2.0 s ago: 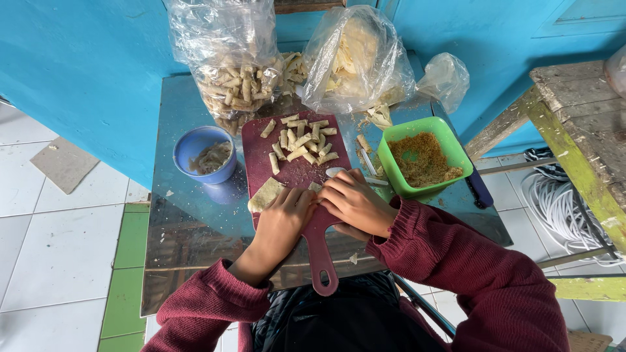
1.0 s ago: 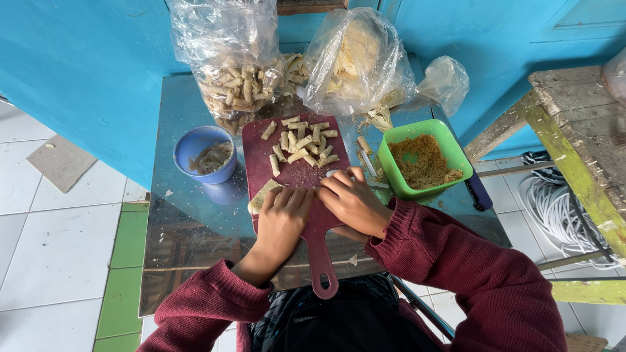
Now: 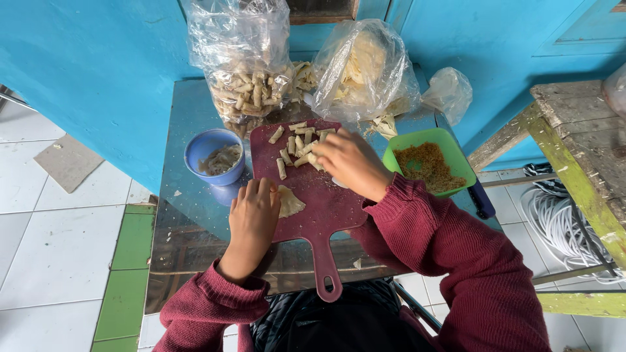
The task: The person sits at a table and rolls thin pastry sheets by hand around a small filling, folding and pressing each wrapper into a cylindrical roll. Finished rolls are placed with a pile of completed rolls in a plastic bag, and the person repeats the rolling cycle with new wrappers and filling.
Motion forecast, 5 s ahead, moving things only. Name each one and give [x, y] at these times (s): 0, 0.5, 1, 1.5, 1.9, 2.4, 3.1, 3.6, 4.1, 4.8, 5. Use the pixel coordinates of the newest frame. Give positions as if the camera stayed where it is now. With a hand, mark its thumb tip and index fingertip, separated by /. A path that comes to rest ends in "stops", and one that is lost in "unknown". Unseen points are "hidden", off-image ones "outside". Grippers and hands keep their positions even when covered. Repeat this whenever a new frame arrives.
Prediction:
thin pastry wrapper: [289, 202] [309, 209] [311, 201] [314, 211] [311, 219] [315, 204] [317, 221] [321, 222] [324, 211] stops
thin pastry wrapper: [289, 202] [309, 205] [306, 198] [312, 202] [309, 207] [281, 189] [297, 201] hidden hidden [278, 185] [278, 185]
small white plastic spoon: [339, 183] [339, 183] [339, 183] [339, 183] [339, 183] [339, 183] [341, 180] [348, 181] [329, 184] stops
left hand: [276, 194]/[270, 190] [298, 196]/[296, 183] [302, 200]/[295, 182] [306, 216]/[308, 195] [305, 201]/[307, 202] [259, 176]/[268, 176] [284, 197]/[280, 185] [313, 203]/[308, 201] [312, 201]/[307, 195] [303, 206]/[305, 199] [301, 211]/[308, 205]
right hand: [318, 160]/[316, 152] [311, 206]/[306, 199] [317, 199]/[310, 190] [318, 197]/[309, 187] [318, 200]/[315, 195] [338, 192]/[340, 188] [338, 182]/[339, 176] [360, 185]/[359, 176] [347, 190]/[335, 187] [335, 202]/[325, 193] [339, 200]/[331, 192]

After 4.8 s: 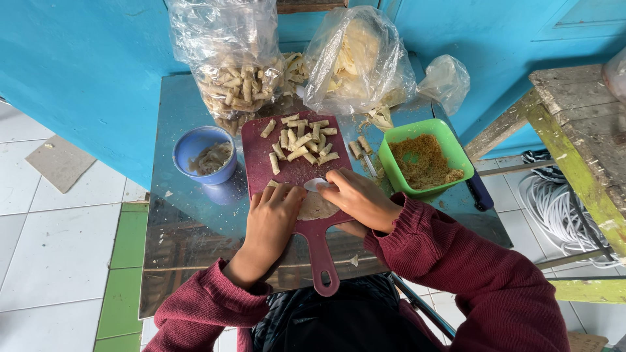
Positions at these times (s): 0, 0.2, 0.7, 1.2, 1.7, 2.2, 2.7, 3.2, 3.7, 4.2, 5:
small white plastic spoon: [317, 185] [320, 181] [317, 187] [321, 175] [333, 167] [340, 173] stops
left hand: [300, 202]/[301, 194] [298, 207]/[304, 200] [299, 208]/[304, 200] [299, 207]/[304, 201] [290, 203]/[293, 192] [306, 209]/[295, 204] [308, 205]/[308, 197] [306, 209]/[299, 191] [316, 219]/[303, 188] [312, 211]/[300, 189] [313, 207]/[311, 201]
right hand: [332, 196]/[321, 187] [335, 194]/[328, 187] [345, 198]/[323, 192] [335, 186]/[326, 180] [349, 181]/[340, 169] [387, 165]/[387, 161] [415, 180]/[416, 173] [406, 156]/[410, 155] [316, 210]/[316, 205] [319, 203]/[320, 200] [335, 206]/[338, 201]

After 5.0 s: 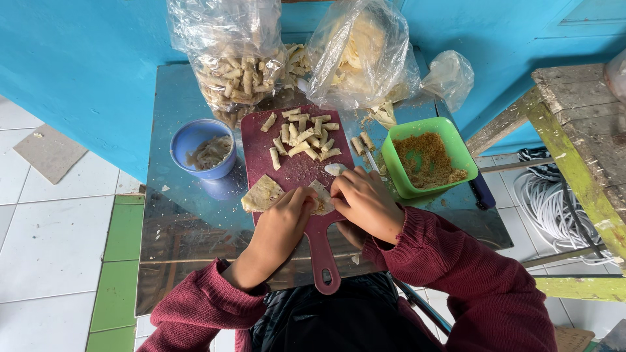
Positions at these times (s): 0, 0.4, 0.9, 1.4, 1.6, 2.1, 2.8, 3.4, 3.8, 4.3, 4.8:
thin pastry wrapper: [320, 199] [321, 199] [314, 195] [314, 193] [316, 196] [315, 195] [316, 192] [315, 188] [316, 195] [315, 190] [312, 184]
thin pastry wrapper: [262, 195] [262, 195] [262, 195] [262, 195] [262, 195] [262, 195] [262, 195] [262, 195] [262, 195] [262, 195] [276, 197]
left hand: [312, 203]/[310, 197] [319, 206]/[315, 188] [310, 222]/[305, 202] [308, 208]/[305, 200] [311, 204]/[309, 198] [308, 212]/[308, 199] [308, 197]/[307, 190] [310, 199]/[306, 191] [312, 198]/[308, 189] [302, 199]/[308, 186] [263, 188]/[267, 174]
right hand: [334, 202]/[337, 197] [326, 200]/[329, 190] [334, 218]/[318, 209] [322, 206]/[320, 201] [322, 202]/[320, 198] [324, 213]/[321, 202] [326, 202]/[319, 194] [321, 201]/[318, 194] [324, 198]/[323, 194] [327, 200]/[321, 189] [326, 194]/[318, 179]

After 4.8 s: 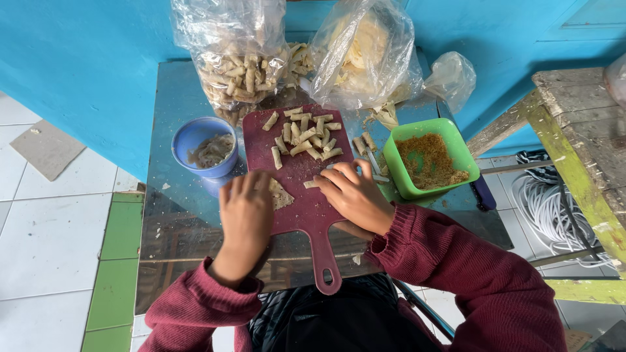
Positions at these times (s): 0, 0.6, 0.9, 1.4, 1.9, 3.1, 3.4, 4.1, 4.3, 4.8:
thin pastry wrapper: [312, 184] [331, 153] hidden hidden hidden hidden hidden hidden hidden hidden
thin pastry wrapper: [280, 196] [287, 190] [327, 200] [320, 203] [319, 205] [319, 202] [319, 202] [322, 203] [322, 202] [309, 202]
small white plastic spoon: [376, 178] [376, 178] [342, 170] [318, 181] [321, 183] [341, 173] stops
left hand: [263, 188]/[268, 173] [280, 188]/[274, 178] [314, 199]/[315, 179] [310, 205]/[296, 188] [309, 206]/[292, 189] [309, 206]/[294, 198] [309, 206]/[294, 197] [306, 204]/[299, 200] [307, 204]/[299, 198] [317, 214]/[302, 192]
right hand: [326, 194]/[318, 179] [342, 154]/[340, 137] [356, 177]/[356, 166] [342, 184]/[326, 180] [339, 201]/[317, 179] [434, 142]/[431, 140] [420, 153]/[404, 146] [407, 156]/[406, 153] [414, 147]/[414, 143] [317, 207]/[317, 203]

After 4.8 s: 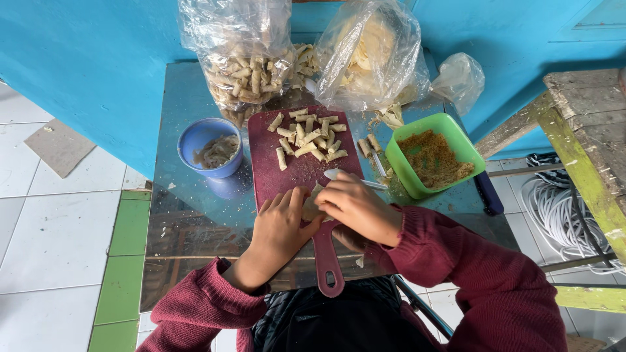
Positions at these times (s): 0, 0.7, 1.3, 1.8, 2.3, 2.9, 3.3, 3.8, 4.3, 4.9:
thin pastry wrapper: [313, 203] [312, 204] [326, 205] [324, 205] [322, 199] [321, 198] [322, 197] [321, 196] [321, 193] [321, 190]
left hand: [321, 216]/[306, 193] [321, 217]/[304, 195] [315, 209]/[309, 197] [325, 215]/[318, 197] [325, 215]/[314, 206] [315, 217]/[314, 208] [318, 208]/[316, 203] [319, 220]/[317, 210] [315, 202]/[313, 196] [316, 203]/[316, 195]
right hand: [321, 208]/[321, 204] [320, 209]/[319, 204] [345, 207]/[349, 202] [331, 205]/[328, 198] [332, 215]/[326, 209] [328, 227]/[326, 209] [328, 210]/[328, 205] [337, 229]/[330, 211] [334, 207]/[331, 202] [336, 216]/[329, 205]

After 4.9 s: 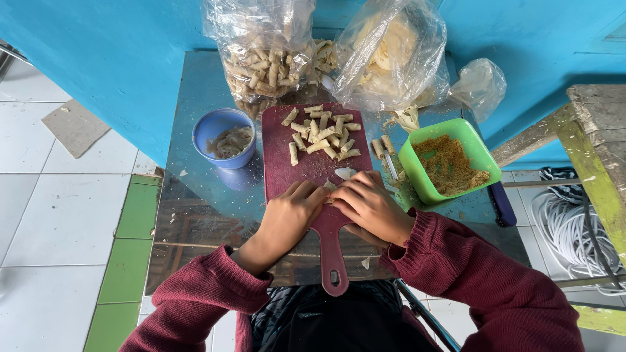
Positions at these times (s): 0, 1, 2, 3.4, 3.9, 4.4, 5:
thin pastry wrapper: [330, 189] [328, 186] [324, 181] [323, 181] [326, 127] hidden hidden
left hand: [323, 201]/[324, 193] [323, 195]/[320, 185] [312, 186]/[317, 169] [286, 159]/[285, 140] [296, 166]/[295, 144] [302, 165]/[299, 142] [307, 162]/[299, 132]
right hand: [343, 215]/[337, 203] [336, 202]/[332, 189] [340, 198]/[328, 180] [327, 188]/[333, 182] [329, 129]/[335, 125] [365, 86]/[379, 88] [346, 53]/[332, 49]

